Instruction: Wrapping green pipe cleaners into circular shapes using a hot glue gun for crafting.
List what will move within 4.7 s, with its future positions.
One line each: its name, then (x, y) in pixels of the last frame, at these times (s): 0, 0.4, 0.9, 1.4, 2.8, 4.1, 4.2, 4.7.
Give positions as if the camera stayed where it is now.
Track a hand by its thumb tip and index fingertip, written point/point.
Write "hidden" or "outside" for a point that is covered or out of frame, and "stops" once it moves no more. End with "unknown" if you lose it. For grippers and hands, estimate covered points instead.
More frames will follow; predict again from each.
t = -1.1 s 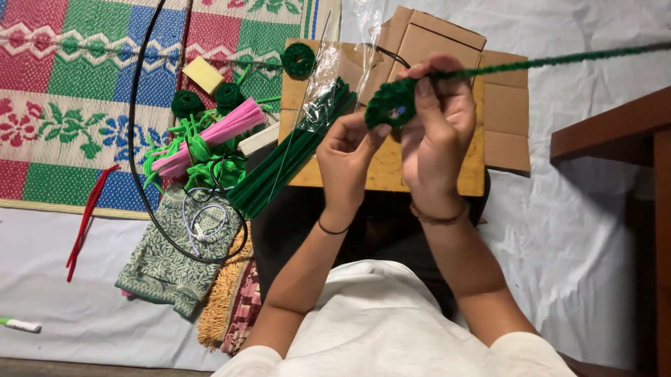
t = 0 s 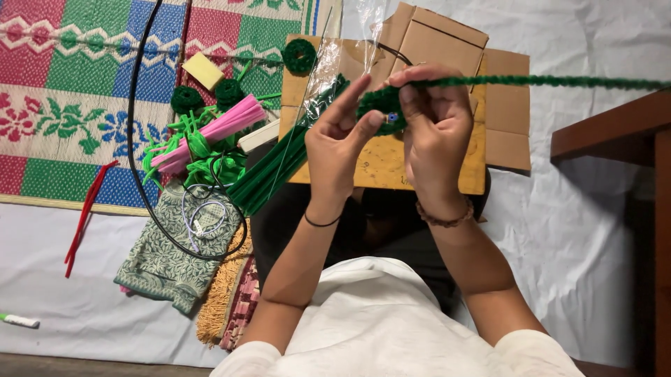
green pipe cleaner ring with long tail: (386, 107) (381, 110) (386, 110) (388, 110) (382, 109) (370, 104) (374, 105) (385, 157)
left hand: (379, 120)/(364, 81) (375, 117)/(370, 95) (379, 119)/(372, 95) (379, 111)/(370, 96) (372, 114)/(367, 100) (347, 115)/(345, 99) (350, 118)/(351, 101) (374, 119)/(375, 94)
right hand: (401, 89)/(412, 76) (399, 96)/(407, 83) (420, 92)/(414, 80) (431, 92)/(436, 82) (405, 89)/(426, 81) (406, 97)/(411, 89) (406, 93)/(414, 90) (396, 103)/(396, 86)

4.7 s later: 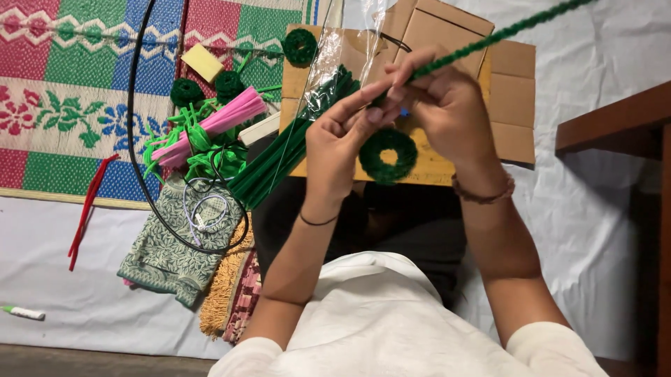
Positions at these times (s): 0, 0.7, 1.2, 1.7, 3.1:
green pipe cleaner ring with long tail: (388, 153) (387, 147) (390, 147) (397, 139) (389, 121)
left hand: (377, 115)/(378, 89) (372, 106)/(374, 89) (390, 113)/(383, 91) (414, 134)/(393, 78) (398, 123)/(354, 75)
right hand: (399, 98)/(400, 81) (389, 86)/(397, 73) (391, 84)/(394, 76) (435, 66)/(431, 58) (439, 84)/(432, 77)

